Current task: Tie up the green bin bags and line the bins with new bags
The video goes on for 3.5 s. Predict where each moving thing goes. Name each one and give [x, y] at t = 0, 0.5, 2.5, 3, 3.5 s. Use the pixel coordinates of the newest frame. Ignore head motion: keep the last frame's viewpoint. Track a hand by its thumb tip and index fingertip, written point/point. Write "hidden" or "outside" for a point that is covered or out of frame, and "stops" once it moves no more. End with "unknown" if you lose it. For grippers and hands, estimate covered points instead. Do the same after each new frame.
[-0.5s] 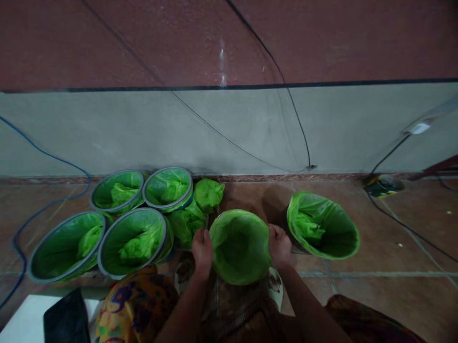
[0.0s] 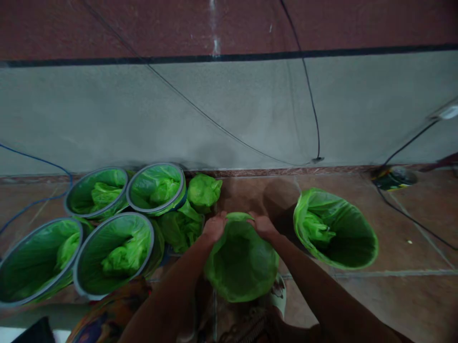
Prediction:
bin lined with an empty green bag: [241, 258] [235, 251] [234, 246] stops
left hand: [226, 221]/[226, 218] [225, 223]/[219, 204] [227, 210]/[229, 207] [221, 194]/[222, 199] [228, 211]/[225, 212]
right hand: [248, 220]/[247, 217] [264, 241]/[266, 241] [241, 210]/[242, 209] [256, 216]/[258, 212] [240, 212]/[240, 211]

